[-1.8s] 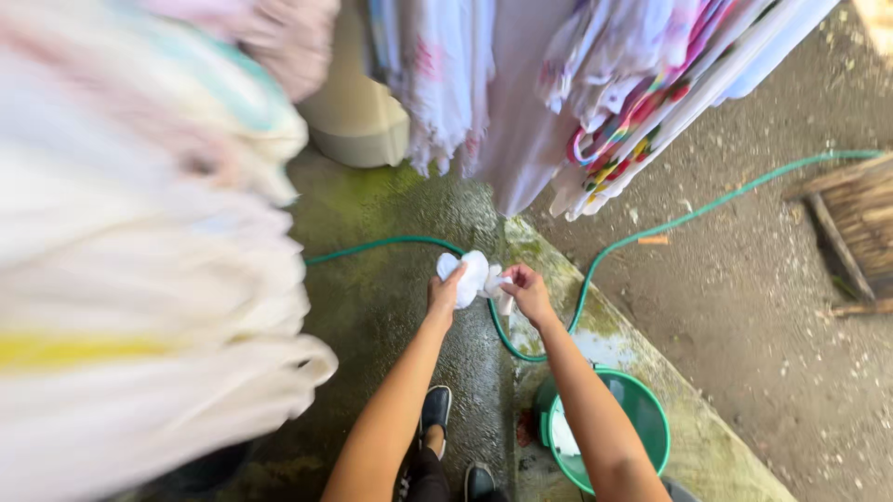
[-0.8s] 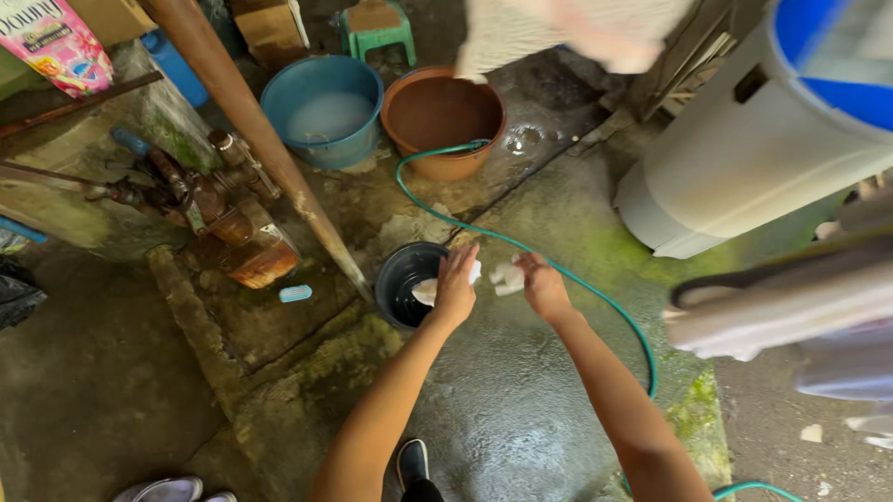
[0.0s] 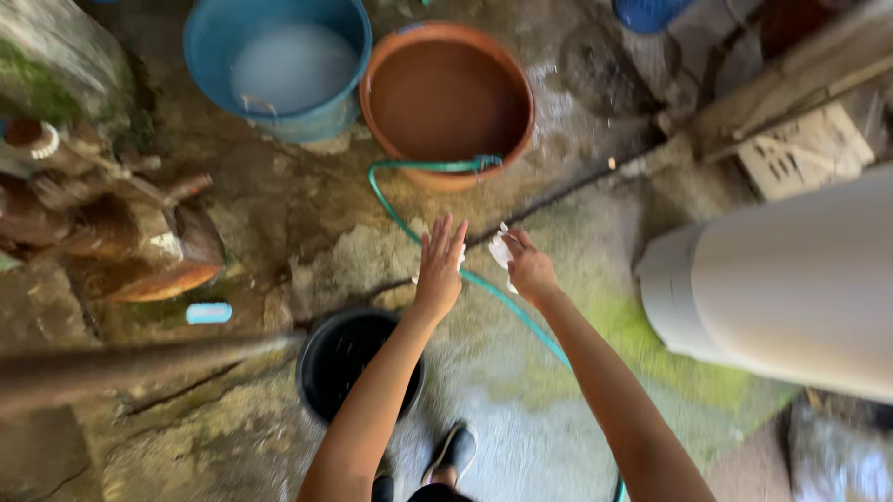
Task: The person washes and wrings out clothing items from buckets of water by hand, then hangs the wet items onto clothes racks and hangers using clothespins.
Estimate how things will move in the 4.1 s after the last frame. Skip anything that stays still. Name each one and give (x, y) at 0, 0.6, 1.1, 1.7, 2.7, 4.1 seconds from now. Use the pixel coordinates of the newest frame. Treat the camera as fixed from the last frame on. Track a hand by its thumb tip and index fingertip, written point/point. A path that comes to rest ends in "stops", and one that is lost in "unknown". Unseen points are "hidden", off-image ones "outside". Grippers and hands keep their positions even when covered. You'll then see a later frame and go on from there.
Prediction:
small white garment: (458, 259) (450, 85) (444, 12) (390, 34) (441, 114) (389, 19)
small white garment: (501, 252) (480, 90) outside (386, 25) (419, 111) (371, 16)
left hand: (449, 261)/(464, 221) (445, 94)/(450, 56) (443, 21)/outside (395, 34)/(386, 28) (437, 95)/(423, 94) (384, 10)/(384, 18)
right hand: (511, 264)/(501, 238) (499, 101)/(488, 83) (476, 2)/outside (405, 17)/(391, 15) (426, 108)/(422, 118) (366, 22)/(365, 28)

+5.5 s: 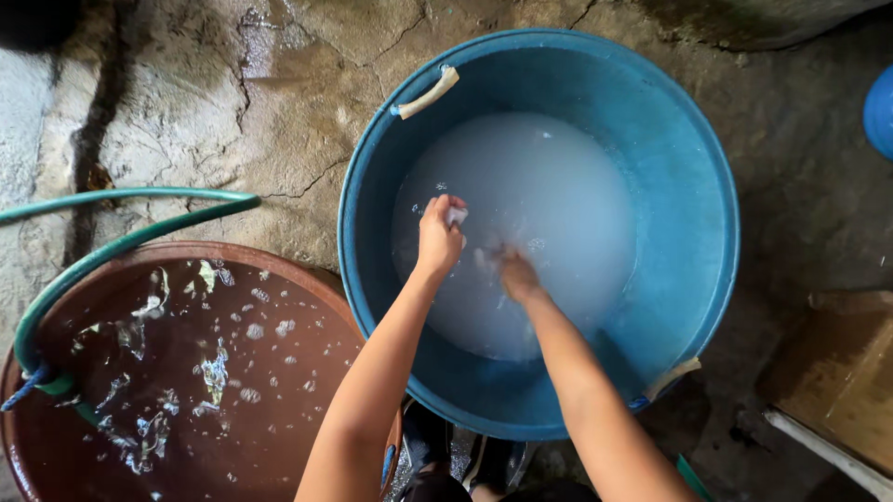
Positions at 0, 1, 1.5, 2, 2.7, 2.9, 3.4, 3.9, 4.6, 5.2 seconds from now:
small white garment: (455, 215) (487, 256) (530, 292) (454, 408) hidden hidden hidden hidden hidden hidden
small white garment: (497, 255) (492, 258) (540, 302) (469, 420) hidden hidden hidden hidden hidden outside
left hand: (454, 224)/(460, 207) (481, 243)/(494, 246) (499, 265)/(526, 266) unknown
right hand: (488, 265)/(491, 243) (496, 259)/(488, 249) (571, 278)/(552, 259) (643, 371)/(560, 355) unknown

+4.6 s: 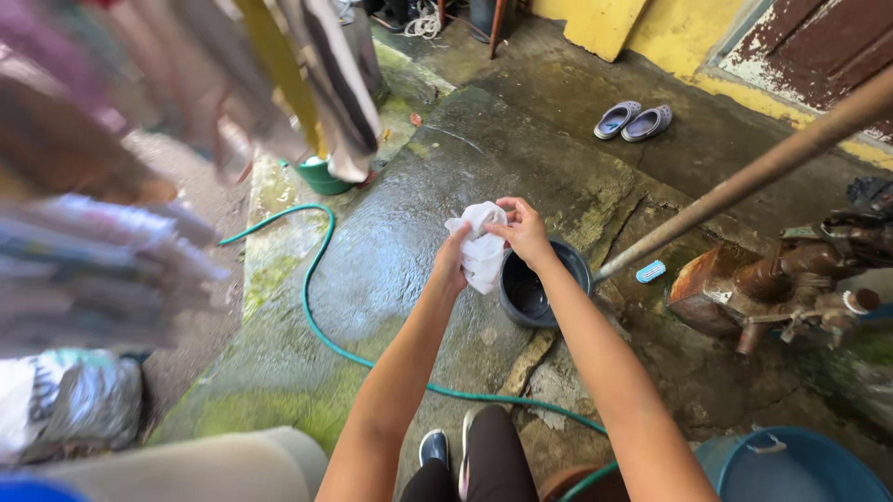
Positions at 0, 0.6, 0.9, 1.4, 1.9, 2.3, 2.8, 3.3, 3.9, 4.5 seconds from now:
small white garment: (477, 245) (476, 108) (434, 63) outside outside outside (142, 28) (129, 55) (57, 155) (51, 179)
small white garment: (484, 252) (485, 119) (466, 42) outside outside outside outside outside outside outside
left hand: (467, 224)/(480, 220) (462, 100)/(475, 98) (418, 50)/(430, 49) outside outside outside (162, 14)/(148, 26) (50, 40)/(63, 54) outside outside
right hand: (488, 228)/(496, 206) (491, 108)/(493, 103) (467, 26)/(469, 27) outside outside outside outside/(72, 1) (21, 28)/outside outside outside

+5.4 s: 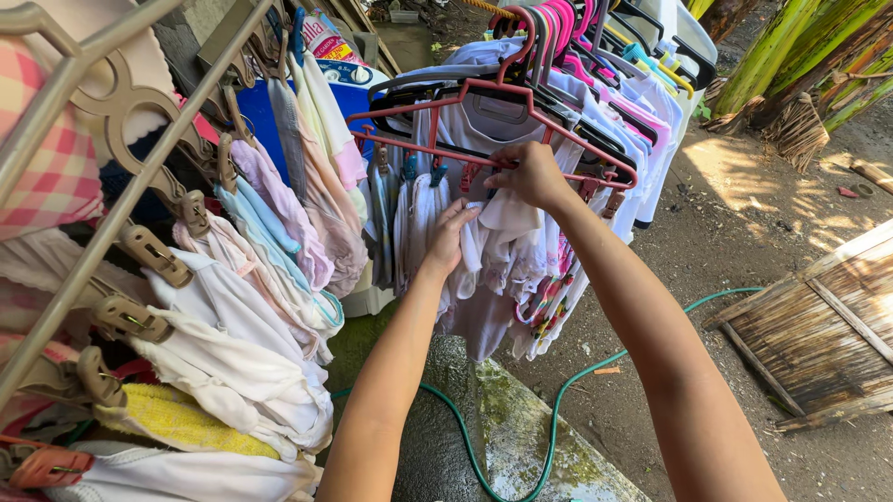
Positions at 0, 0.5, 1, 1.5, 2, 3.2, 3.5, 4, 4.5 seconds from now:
small white garment: (469, 251) (477, 242) (516, 231) (506, 249) (387, 241) (395, 277) (396, 277) (389, 284) (391, 292)
small white garment: (511, 223) (514, 225) (521, 253) stops
red clip hanger: (491, 139) (491, 139) (491, 139) (491, 139) (506, 137) (520, 144) (514, 144) (507, 144) (505, 146)
left hand: (474, 210)/(477, 207) (483, 203)/(483, 200) (495, 218)/(491, 215) (490, 215)/(488, 214) (397, 212)/(395, 198) (393, 237)/(393, 231) (386, 233)/(387, 228) (378, 237)/(376, 229) (364, 251)/(365, 245)
right hand: (491, 184)/(496, 157) (491, 184)/(496, 170) (518, 207)/(516, 188) (519, 243)/(523, 224) (363, 139)/(347, 110) (383, 220)/(386, 193) (385, 209)/(393, 202) (363, 193)/(372, 202) (367, 195)/(379, 188)

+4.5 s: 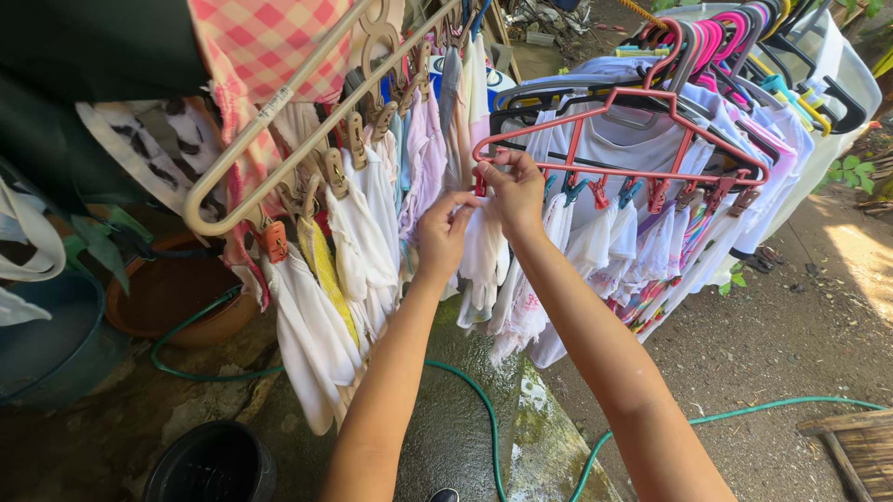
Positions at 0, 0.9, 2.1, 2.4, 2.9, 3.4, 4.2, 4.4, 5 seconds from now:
white and grey sock: hidden hidden outside outside outside outside (655, 493) (638, 446) (627, 406)
white and grey sock: hidden hidden outside outside outside outside (677, 489) (658, 443) (655, 404)
left hand: (470, 207)/(473, 202) (490, 194)/(470, 190) outside/(674, 481) outside outside outside (625, 464)/(633, 484) (620, 417)/(617, 430) (608, 412)/(609, 387)
right hand: (484, 165)/(496, 161) (484, 169)/(504, 166) outside outside outside outside (645, 487)/(655, 489) (641, 429)/(635, 434) (648, 397)/(653, 385)

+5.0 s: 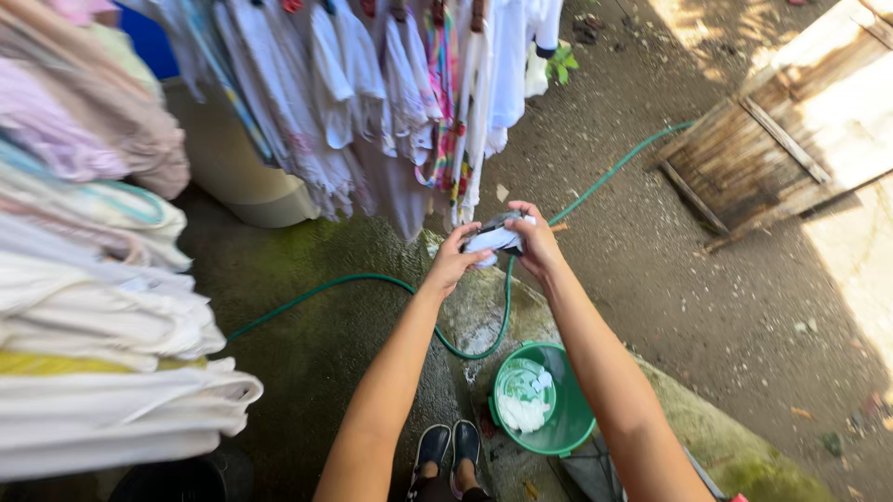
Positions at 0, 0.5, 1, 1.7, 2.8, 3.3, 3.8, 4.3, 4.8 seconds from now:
white and grey sock: (487, 245) (388, 241) (407, 263) (392, 279) (622, 317) outside outside outside outside
white and grey sock: (502, 234) (493, 262) (433, 267) (480, 271) (694, 374) outside outside outside outside
left hand: (485, 252)/(480, 228) (404, 243)/(397, 229) (415, 244)/(424, 244) (399, 262)/(398, 245) (551, 295)/(555, 291) (770, 438)/(779, 427) outside (810, 494)/(816, 487) (750, 483)/(753, 471)
right hand: (512, 219)/(514, 206) (497, 240)/(488, 216) (459, 231)/(447, 215) (450, 201)/(447, 184) (690, 279)/(688, 278) (793, 501)/(795, 492) outside (828, 500)/(831, 494) outside

